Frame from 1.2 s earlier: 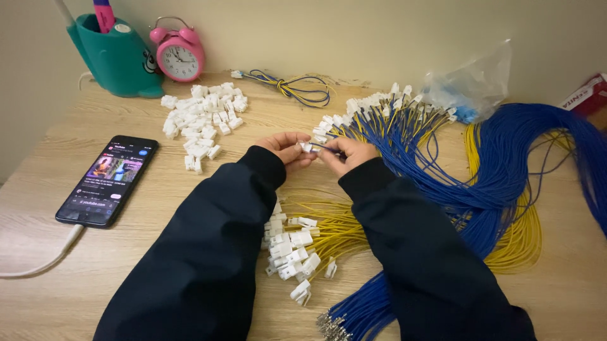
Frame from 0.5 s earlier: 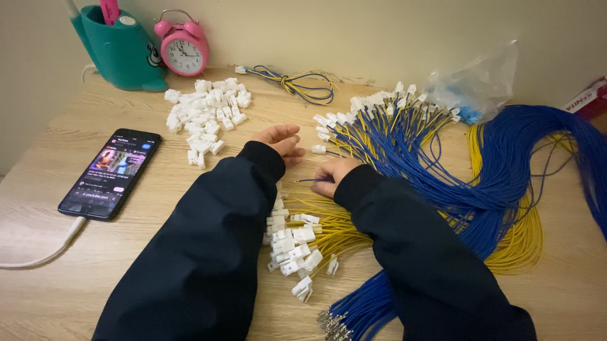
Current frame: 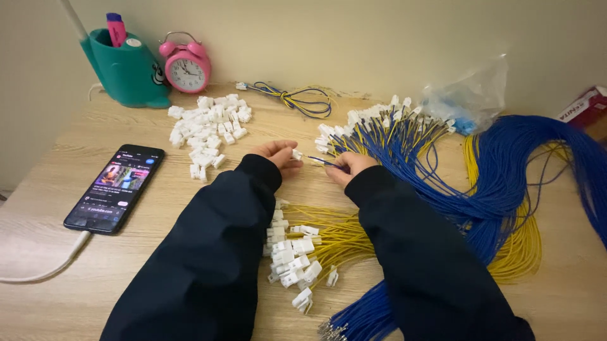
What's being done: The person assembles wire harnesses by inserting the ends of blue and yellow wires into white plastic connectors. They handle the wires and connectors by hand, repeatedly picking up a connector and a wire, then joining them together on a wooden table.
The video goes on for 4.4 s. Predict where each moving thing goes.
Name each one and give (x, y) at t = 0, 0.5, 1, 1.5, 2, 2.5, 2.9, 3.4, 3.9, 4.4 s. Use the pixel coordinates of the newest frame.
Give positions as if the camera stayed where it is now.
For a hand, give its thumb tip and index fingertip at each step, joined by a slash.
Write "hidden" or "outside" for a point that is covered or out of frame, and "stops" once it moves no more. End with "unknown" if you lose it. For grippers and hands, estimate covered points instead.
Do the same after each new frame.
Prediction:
white connector with yellow wire: (297, 154) (297, 155) (300, 156) (300, 155) (302, 157) (304, 157) (308, 160) (310, 159) (317, 164) (317, 164)
left hand: (292, 151)/(295, 146) (293, 151)/(294, 146) (296, 154)/(298, 148) (296, 153)/(299, 148) (297, 154)/(300, 148) stops
right hand: (326, 173)/(334, 168) (316, 170)/(316, 165) (323, 169)/(324, 166) (326, 170)/(326, 166) (324, 168)/(326, 166) (322, 168)/(324, 166) (321, 168)/(323, 169) (340, 167)/(341, 152) (377, 292)/(373, 281) (401, 307)/(382, 291)

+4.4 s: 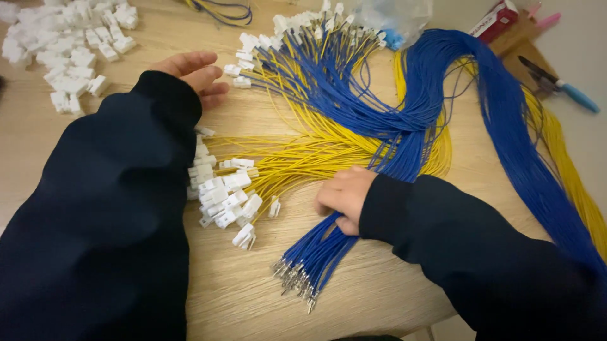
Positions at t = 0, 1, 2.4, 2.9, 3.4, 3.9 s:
small bunch of blue wires: (321, 230) (335, 198) (277, 52) (265, 71) stops
left hand: (219, 70)/(214, 58) (215, 72)/(214, 61) (232, 72)/(236, 61) (239, 85)/(238, 73) (239, 85)/(239, 77) (240, 83)/(239, 82)
right hand: (343, 223)/(325, 212) (346, 202)/(342, 195) (269, 67)/(283, 80) (256, 82)/(265, 87) (259, 84)/(267, 90) (262, 82)/(274, 95)

